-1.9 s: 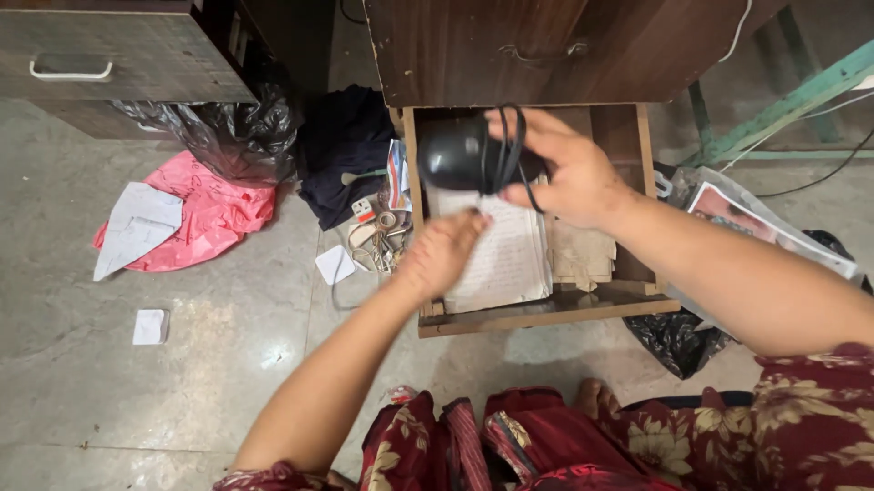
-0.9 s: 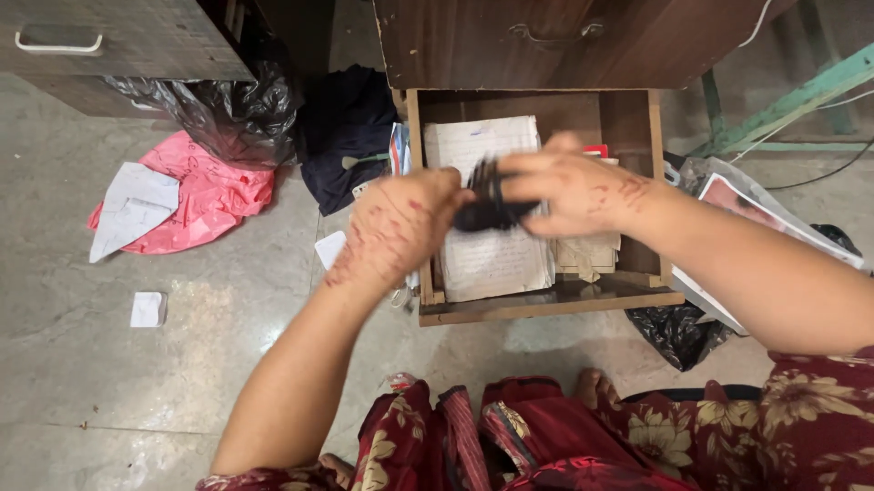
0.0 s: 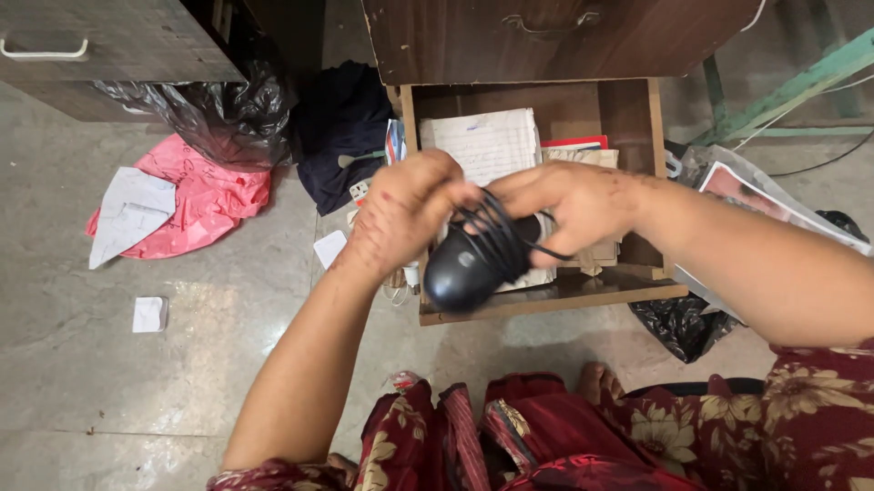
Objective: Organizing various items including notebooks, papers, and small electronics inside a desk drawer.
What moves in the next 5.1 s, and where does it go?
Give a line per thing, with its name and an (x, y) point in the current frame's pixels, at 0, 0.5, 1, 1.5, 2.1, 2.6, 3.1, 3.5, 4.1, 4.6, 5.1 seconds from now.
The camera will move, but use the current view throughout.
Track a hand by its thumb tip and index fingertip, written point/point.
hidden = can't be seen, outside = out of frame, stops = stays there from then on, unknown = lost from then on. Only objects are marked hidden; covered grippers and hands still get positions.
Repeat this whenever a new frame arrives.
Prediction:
black wired computer mouse: (481, 255) (462, 156) (460, 181) (459, 178) (465, 155) (488, 169) (521, 150) (522, 122) (541, 114) stops
amber-handled screwdriver: hidden hidden hidden hidden hidden (366, 261) (366, 261) (366, 261) (366, 261) (366, 261) (346, 248)
white wired earphones: (353, 241) (353, 241) (353, 241) (353, 241) (353, 241) (353, 241) (353, 241) (353, 241) (353, 241) (353, 241) (332, 238)
left hand: (480, 202)/(455, 191) (455, 187)/(453, 149) (445, 184)/(459, 166) (454, 196)/(472, 174) (452, 168)/(456, 140) (487, 167)/(483, 159) (526, 152)/(507, 141) (543, 159)/(533, 141) (491, 214)/(499, 194) (339, 259)/(345, 242) (376, 255)/(358, 241)
right hand: (530, 264)/(480, 229) (502, 199)/(477, 132) (505, 225)/(484, 153) (507, 232)/(483, 150) (514, 187)/(503, 123) (516, 221)/(510, 184) (543, 163)/(542, 126) (536, 134)/(525, 106) (538, 159)/(548, 109) (368, 217)/(353, 208) (348, 199)/(341, 198)

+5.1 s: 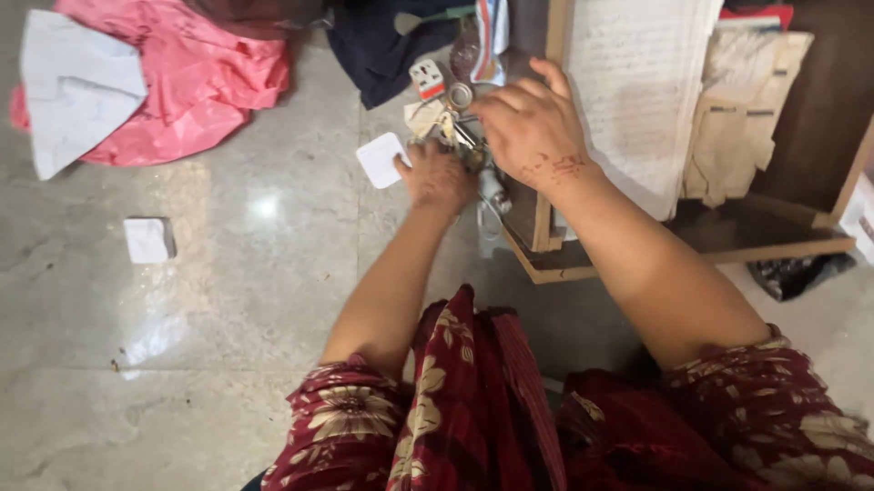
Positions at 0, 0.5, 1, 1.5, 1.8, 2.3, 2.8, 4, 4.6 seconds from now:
bunch of metal keys: (467, 136) (467, 136) (467, 136) (467, 136) (467, 136) (467, 136) hidden (580, 158) (634, 149)
amber-handled screwdriver: (469, 175) (456, 158) (439, 135) (478, 146) (553, 90) (545, 96) (467, 104) (427, 193) (427, 193)
white wired earphones: (469, 169) (457, 169) (439, 170) (367, 112) (406, 163) (375, 224) stops
left hand: (475, 178)/(450, 158) (465, 181)/(440, 137) (410, 163)/(399, 140) (310, 68)/(326, 48) (343, 152)/(347, 153) (450, 187)/(471, 147) (452, 144)/(442, 116) (507, 99)/(544, 100) (555, 106)/(611, 100)
right hand: (486, 113)/(476, 111) (482, 129)/(471, 120) (450, 154)/(454, 119) (469, 154)/(473, 127) (504, 108)/(502, 103) (504, 115)/(512, 91) (469, 137)/(486, 76) (576, 138)/(561, 110) (650, 145)/(629, 115)

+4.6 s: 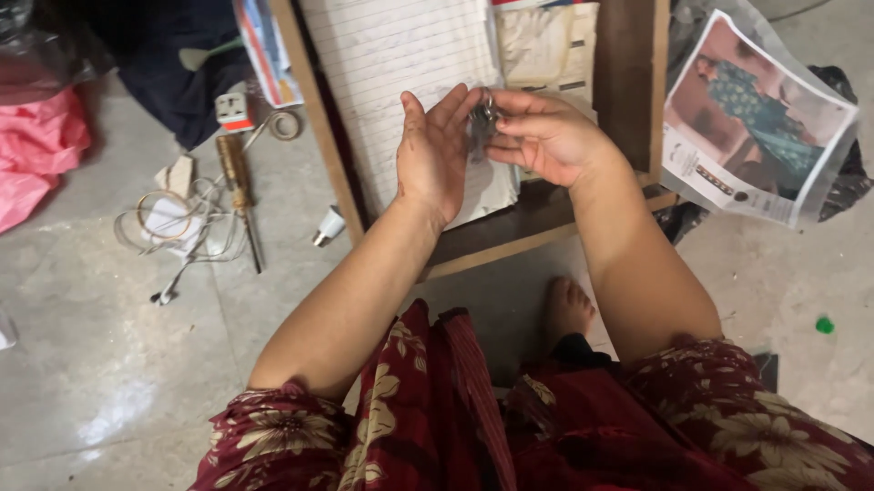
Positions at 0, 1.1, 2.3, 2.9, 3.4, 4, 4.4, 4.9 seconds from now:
bunch of metal keys: (481, 125) (534, 150) stops
white bulb socket adapter: (329, 226) (329, 226) (351, 128) (550, 179) (562, 192) stops
white and orange plug adapter: (234, 110) (234, 110) (234, 110) (234, 110) (234, 110) (234, 110) (245, 136) (255, 159)
left hand: (403, 97)/(467, 86) (285, 96)/(307, 101) (385, 150)/(375, 117) (523, 177)/(533, 155) (448, 116)/(459, 103) (315, 143)/(308, 113) (356, 153)/(324, 107) (346, 162)/(350, 138)
right hand: (504, 121)/(483, 97) (352, 113)/(334, 94) (362, 159)/(360, 107) (539, 180)/(545, 158) (446, 97)/(446, 90) (348, 144)/(320, 133) (335, 134)/(318, 130) (335, 130)/(321, 131)

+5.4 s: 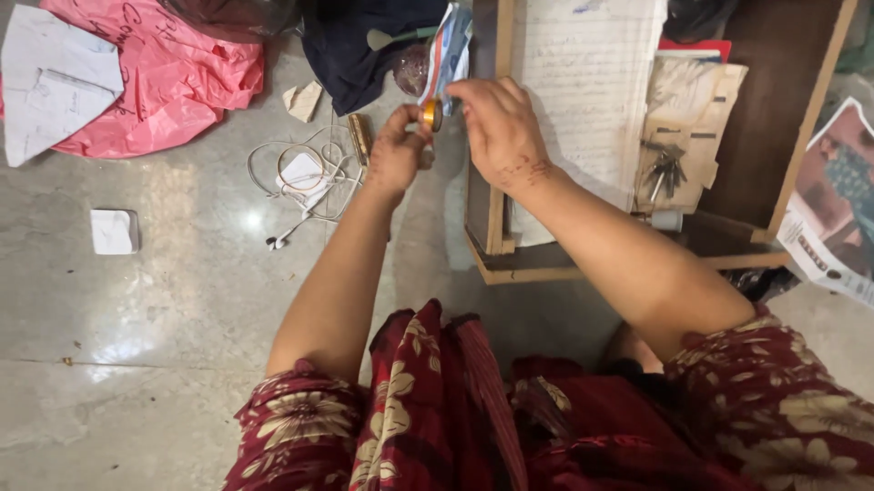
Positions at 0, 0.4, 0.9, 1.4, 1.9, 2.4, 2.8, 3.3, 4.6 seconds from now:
white and orange plug adapter: (422, 147) (453, 158) (459, 148) (497, 148) (507, 174) (508, 220) (508, 220) (511, 202) hidden
small yellow tape roll: (432, 115) (471, 119) (489, 142) (531, 152) (533, 152) (518, 181) (517, 203) (499, 185) hidden
green makeup brush: (402, 37) (402, 37) (402, 37) (402, 37) (402, 37) (402, 37) (402, 37) (402, 37) (410, 54)
left hand: (428, 129)/(426, 122) (440, 113)/(451, 110) (390, 93)/(451, 100) (452, 108)/(474, 83) (480, 117)/(481, 88) (474, 121)/(478, 99) (470, 115)/(478, 100) (459, 112)/(471, 94) (422, 122)/(415, 83)
right hand: (473, 115)/(451, 94) (471, 105)/(463, 87) (478, 119)/(468, 114) (509, 136)/(504, 125) (509, 145)/(505, 139) (505, 169)/(501, 157) (479, 225)/(493, 177) (511, 210)/(501, 192) (454, 144)/(438, 132)

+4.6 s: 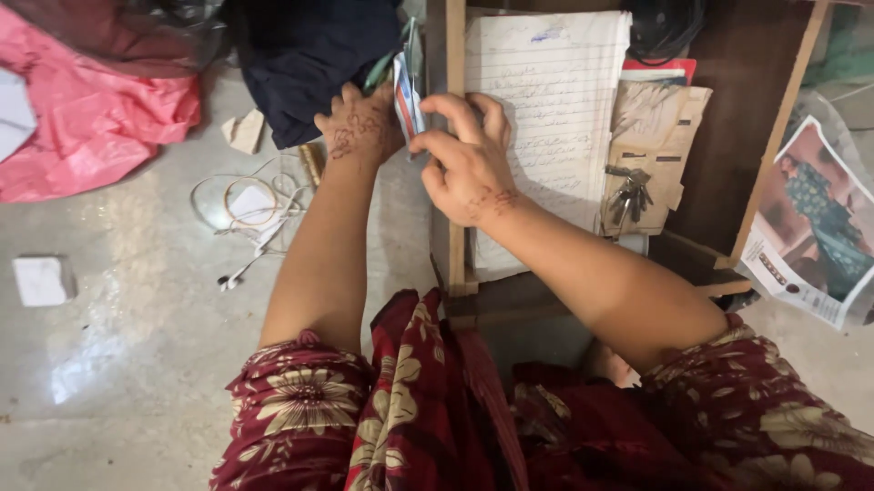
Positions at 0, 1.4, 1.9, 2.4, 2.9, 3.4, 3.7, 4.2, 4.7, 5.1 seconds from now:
amber-handled screwdriver: (311, 164) (311, 164) (311, 164) (311, 164) (371, 179) (384, 227) (424, 238) (600, 188) (614, 193) (775, 125)
white wired earphones: (253, 218) (253, 218) (253, 218) (253, 218) (282, 233) (341, 278) (378, 230) (502, 183) (607, 224) (673, 115)
round purple perfume bottle: hidden (626, 128) (661, 204) stops
green makeup brush: (386, 63) (498, 130) (533, 139) (413, 273) (395, 258) (413, 244) (454, 224) (532, 217) (662, 205) (683, 144)
left hand: (400, 132)/(392, 89) (490, 139)/(499, 115) (486, 142)/(496, 85) (326, 167)/(305, 149) (363, 195)/(348, 189) (393, 157)/(384, 168) (368, 75)/(364, 93) (440, 179)/(442, 175) (517, 74)/(532, 77) (568, 82)/(571, 70)
right hand: (437, 165)/(419, 153) (594, 97)/(600, 81) (492, 99)/(466, 101) (403, 184)/(411, 169) (401, 161)/(405, 144) (406, 238)/(397, 148) (407, 193)/(396, 182) (585, 37)/(589, 66) (509, 203)/(539, 97) (648, 65)/(681, 46)

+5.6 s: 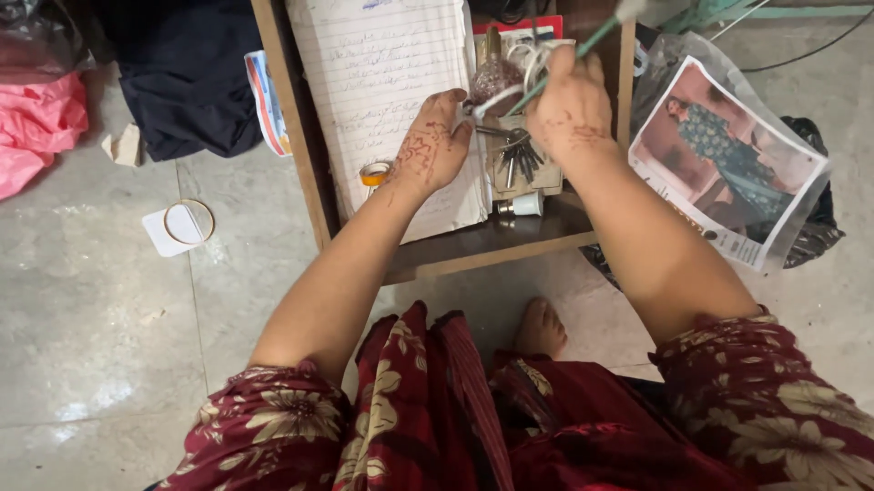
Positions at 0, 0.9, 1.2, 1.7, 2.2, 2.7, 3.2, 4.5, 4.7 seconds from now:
amber-handled screwdriver: (575, 76) (544, 139) (544, 139) (544, 139) (544, 139) (544, 139) (544, 139) hidden hidden
white wired earphones: (516, 85) (579, 93) (579, 93) (579, 93) (579, 93) (579, 93) (579, 93) hidden hidden
green makeup brush: (579, 55) (353, 119) (352, 115) (421, 85) (467, 95) (494, 74) (498, 80) (462, 51) (419, 50)
thin gold bangle: (188, 221) (262, 195) (306, 189) (396, 178) (512, 164) stops
small folded white paper: (173, 230) (250, 192) (269, 187) (325, 173) (382, 140) (430, 102) (413, 89) (406, 37) outside
left hand: (466, 123)/(463, 93) (273, 204)/(244, 174) (284, 178)/(281, 177) (335, 97)/(327, 93) (344, 90)/(358, 63) (392, 94)/(392, 65) (366, 82)/(374, 69) (386, 104)/(350, 74) (389, 118)/(374, 74)
right hand: (541, 92)/(557, 66) (355, 169)/(354, 148) (341, 165)/(348, 141) (391, 102)/(391, 88) (431, 109)/(450, 112) (443, 104)/(478, 82) (458, 94)/(481, 76) (430, 47)/(455, 37) (396, 41)/(413, 15)

